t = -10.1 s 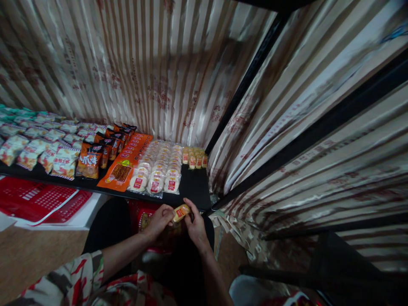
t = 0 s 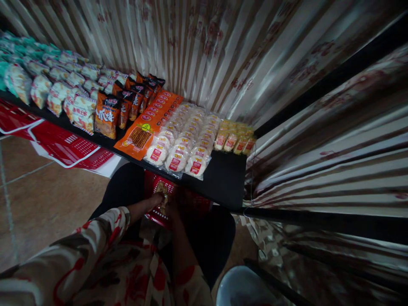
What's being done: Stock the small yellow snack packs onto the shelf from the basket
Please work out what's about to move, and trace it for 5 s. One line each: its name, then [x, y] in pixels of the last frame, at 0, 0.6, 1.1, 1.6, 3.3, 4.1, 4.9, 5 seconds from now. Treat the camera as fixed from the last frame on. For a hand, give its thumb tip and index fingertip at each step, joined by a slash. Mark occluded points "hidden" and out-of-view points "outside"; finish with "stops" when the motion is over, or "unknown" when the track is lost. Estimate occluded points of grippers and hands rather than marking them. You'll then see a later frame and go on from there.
small yellow snack pack: [164, 201] [167, 200] [171, 199] [171, 202] [187, 207] [194, 209] [204, 213] [204, 213]
left hand: [166, 201]/[168, 201] [169, 198]/[171, 194] [171, 195]/[170, 194] [170, 195]/[171, 195] [185, 201]/[186, 197] [193, 206]/[193, 198] [200, 205]/[201, 199] [201, 203]/[201, 200]

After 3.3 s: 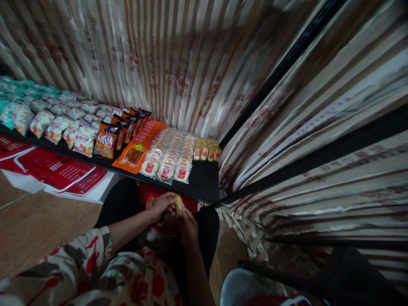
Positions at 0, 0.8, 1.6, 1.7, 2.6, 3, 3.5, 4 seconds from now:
small yellow snack pack: [179, 205] [185, 203] [192, 203] [192, 203] [195, 199] [194, 197] [199, 191] [201, 186]
left hand: [177, 200]/[178, 197] [184, 200]/[183, 196] [189, 196]/[188, 194] [189, 195]/[189, 193] [190, 203]/[189, 192] [192, 204]/[190, 194] [197, 199]/[193, 193] [193, 195]/[195, 188]

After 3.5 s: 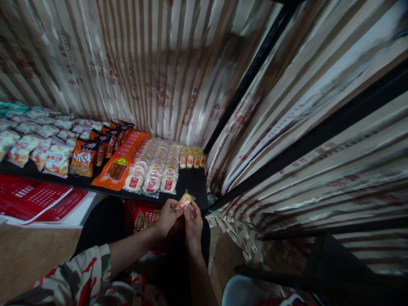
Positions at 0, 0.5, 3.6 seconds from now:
small yellow snack pack: [185, 201] [187, 196] [184, 164]
left hand: [183, 210]/[179, 205] [180, 206]/[182, 198] [190, 173]/[190, 168]
right hand: [186, 208]/[191, 201] [189, 199]/[194, 194] [187, 173]/[188, 166]

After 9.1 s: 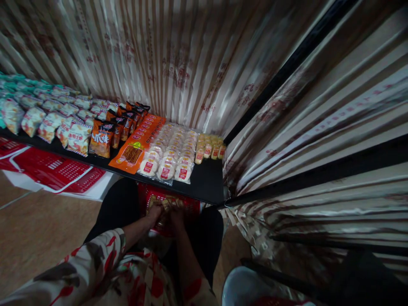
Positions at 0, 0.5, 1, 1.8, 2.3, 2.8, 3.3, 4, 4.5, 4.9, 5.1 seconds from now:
small yellow snack pack: [166, 205] [170, 205] [173, 210] [181, 214] [185, 208] [189, 204] [190, 201] [193, 199] [198, 194] [201, 190] [202, 190]
left hand: [164, 211]/[167, 205] [168, 204]/[167, 205] [169, 203]/[169, 206] [177, 215]/[174, 211] [183, 217]/[178, 207] [180, 211]/[184, 204] [181, 208]/[187, 203] [182, 202]/[191, 199] [187, 193]/[199, 191] [195, 190]/[205, 191] [198, 186]/[208, 188]

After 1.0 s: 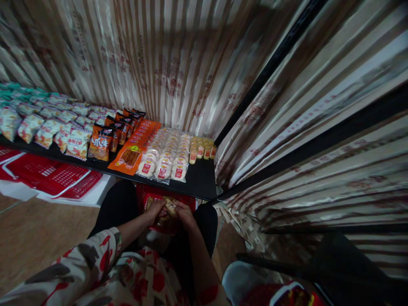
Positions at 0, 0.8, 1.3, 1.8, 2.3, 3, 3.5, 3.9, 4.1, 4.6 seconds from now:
small yellow snack pack: [171, 207] [179, 209] [182, 203] [186, 199] [186, 196] [189, 195] [193, 190] [196, 186] [197, 186] [200, 176]
left hand: [167, 201]/[167, 204] [175, 211]/[172, 208] [181, 211]/[175, 203] [178, 206]/[181, 199] [178, 203]/[184, 198] [179, 198]/[187, 195] [184, 190]/[194, 187] [191, 186]/[199, 187] [193, 183]/[202, 184] [194, 175]/[198, 171]

